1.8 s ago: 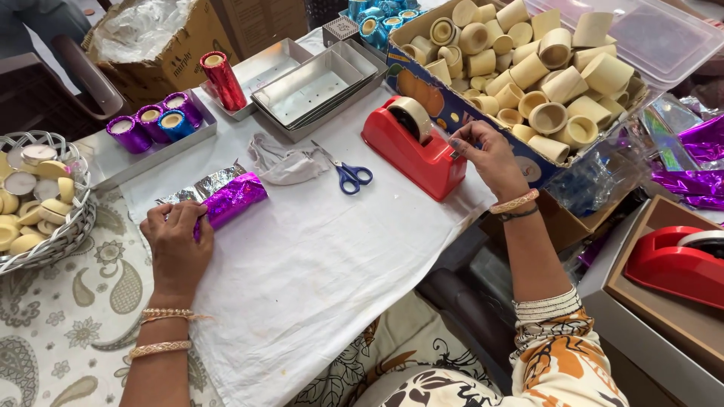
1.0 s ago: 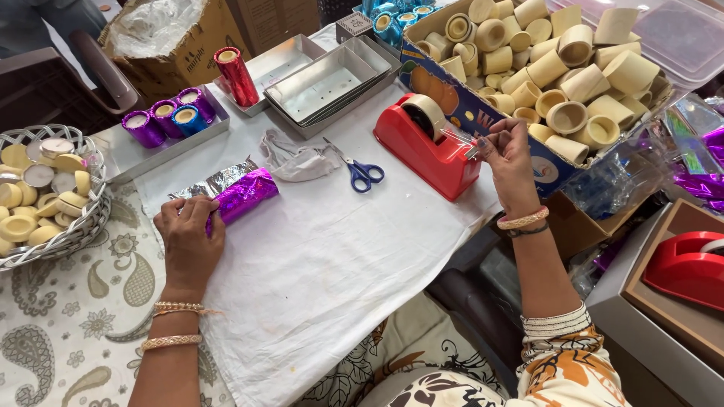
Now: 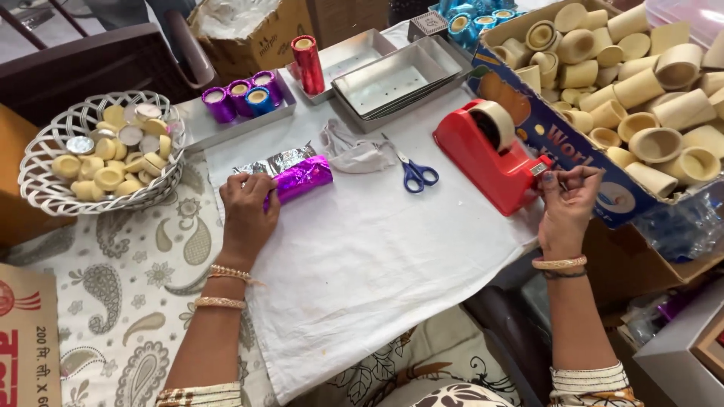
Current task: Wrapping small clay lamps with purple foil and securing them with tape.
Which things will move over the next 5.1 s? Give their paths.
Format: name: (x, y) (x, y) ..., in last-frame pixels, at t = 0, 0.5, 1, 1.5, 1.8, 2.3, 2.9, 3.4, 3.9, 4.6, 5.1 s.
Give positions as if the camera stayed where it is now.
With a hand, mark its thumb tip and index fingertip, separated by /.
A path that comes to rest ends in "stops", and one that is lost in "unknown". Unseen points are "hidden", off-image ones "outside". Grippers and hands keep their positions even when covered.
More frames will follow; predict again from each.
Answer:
clear tape strip: (545, 173) (542, 178) (535, 195) (428, 177) (369, 168) (277, 153) (284, 140) (283, 153) (283, 157) hidden hidden
right hand: (547, 173)/(569, 173) (541, 182)/(555, 184) (528, 196)/(553, 197) (218, 7)/outside (214, 90)/(207, 23) (276, 170)/(273, 156) (280, 152)/(282, 137) (284, 165)/(283, 149) (285, 164)/(280, 159) (288, 145)/(286, 147) (282, 159)/(282, 151)

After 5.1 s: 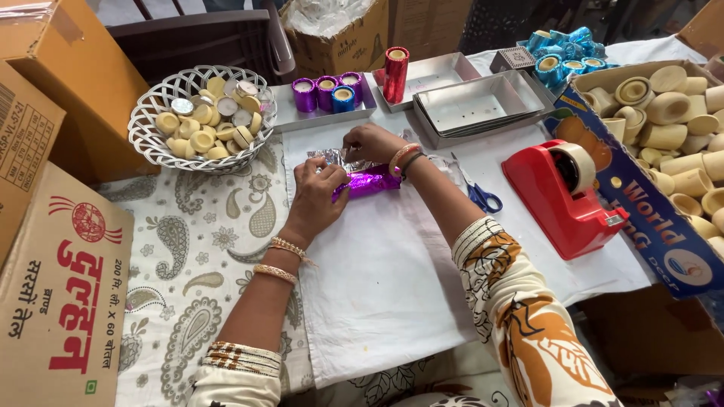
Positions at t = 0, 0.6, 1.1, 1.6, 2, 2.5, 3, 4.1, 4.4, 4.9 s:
purple foil-wrapped lamp roll: (361, 179) (357, 188) (355, 187) (342, 185) (342, 185) (349, 185) (356, 181) (365, 181) (365, 181) (357, 182)
left hand: (349, 193)/(346, 181) (349, 191)/(346, 182) (349, 190)/(346, 181) (342, 187)/(331, 152) (330, 184)/(330, 179) (350, 193)/(348, 177) (348, 193)/(347, 180) stops
right hand: (348, 160)/(348, 153) (355, 173)/(352, 168) (359, 181)/(351, 174) (360, 182)/(353, 175) (358, 181)/(358, 175) (357, 180)/(358, 175) (370, 185)/(370, 181) (398, 167)/(398, 166) (372, 164)/(367, 158) (372, 186)/(366, 181)

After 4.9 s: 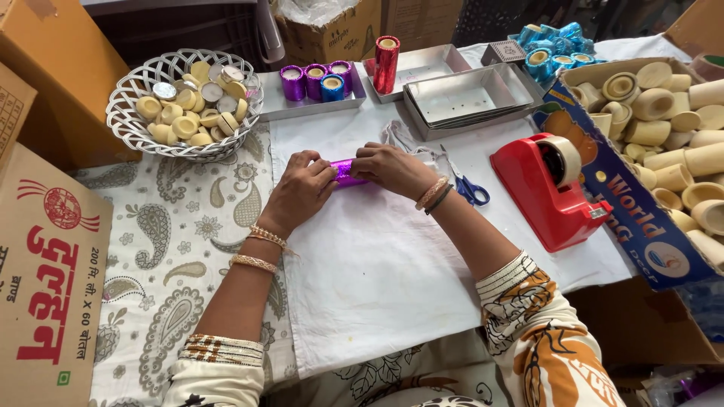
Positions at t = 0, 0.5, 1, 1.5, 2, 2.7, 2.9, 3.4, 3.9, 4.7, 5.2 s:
clear tape strip: hidden hidden hidden (584, 196) (592, 186) (594, 201) (594, 204) (602, 222) (609, 230) (392, 147) (350, 160)
right hand: (360, 177)/(354, 172) (568, 184)/(577, 181) (596, 197)/(604, 200) (594, 200)/(601, 200) (608, 191)/(606, 196) (609, 209)/(625, 207) (609, 213)/(629, 214) (600, 223)/(622, 228) (604, 222)/(622, 234) (390, 160)/(403, 150) (344, 166)/(357, 153)

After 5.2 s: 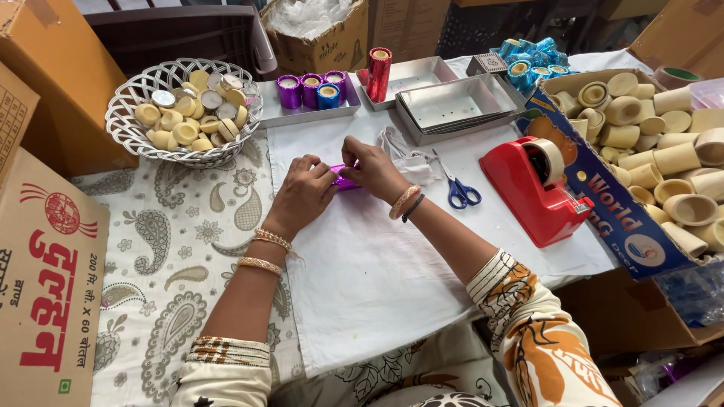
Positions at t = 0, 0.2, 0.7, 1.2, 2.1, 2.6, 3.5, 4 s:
purple foil-wrapped lamp roll: (342, 179) (342, 178) (351, 175) (347, 172) (340, 162) (336, 172) stops
left hand: (336, 186)/(334, 176) (337, 186)/(339, 171) (337, 187)/(335, 177) (339, 189)/(332, 156) (331, 162)/(325, 143) (331, 168)/(326, 149) stops
right hand: (339, 170)/(351, 157) (341, 170)/(349, 158) (361, 157)/(368, 148) (367, 138)/(376, 141) (344, 171)/(344, 151) (341, 177)/(341, 155) (364, 137)/(371, 126) (342, 170)/(339, 151)

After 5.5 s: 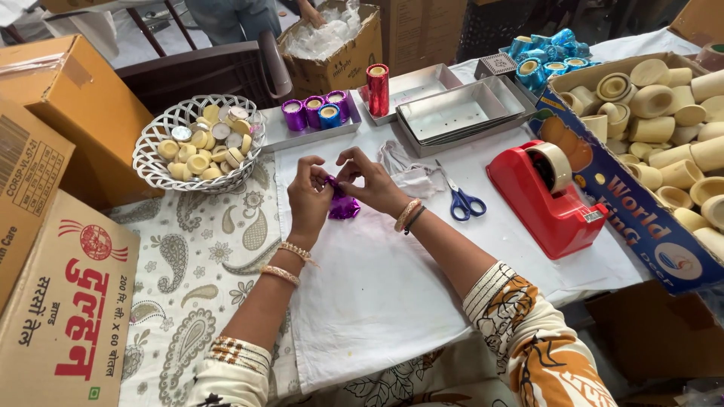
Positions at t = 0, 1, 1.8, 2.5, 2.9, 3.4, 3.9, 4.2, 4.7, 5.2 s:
left hand: (331, 181)/(325, 164) (341, 200)/(334, 178) (336, 197)/(340, 191) (337, 201)/(336, 179) (339, 201)/(340, 182) (340, 203)/(339, 190) (342, 207)/(341, 189) (341, 206)/(339, 192) (336, 196)/(330, 182) (334, 197)/(330, 185)
right hand: (341, 186)/(341, 164) (345, 187)/(342, 182) (351, 185)/(343, 176) (349, 188)/(344, 183) (351, 198)/(338, 184) (350, 199)/(342, 191) (356, 174)/(354, 165) (462, 167)/(463, 158) (600, 198)/(600, 192) (589, 201)/(599, 199)

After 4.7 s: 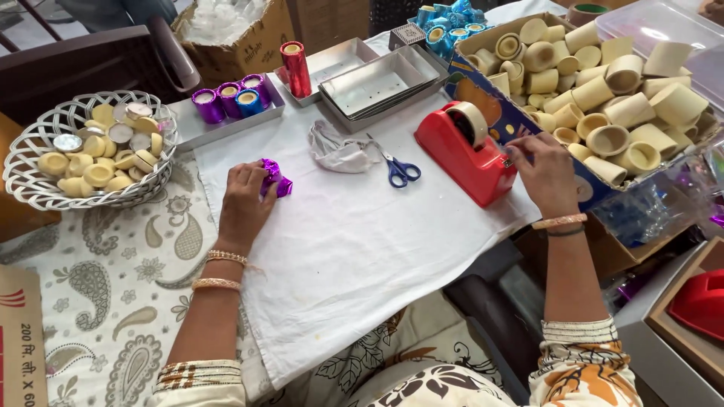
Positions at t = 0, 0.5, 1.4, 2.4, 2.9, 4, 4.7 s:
clear tape strip: (503, 149) (499, 142) (518, 161) (500, 203) (284, 162) (269, 166) hidden
right hand: (514, 146)/(514, 140) (506, 151)/(513, 147) (524, 159)/(527, 159) (505, 190)/(504, 191) (284, 162)/(285, 161) (270, 171)/(273, 165) (275, 163)/(273, 156)

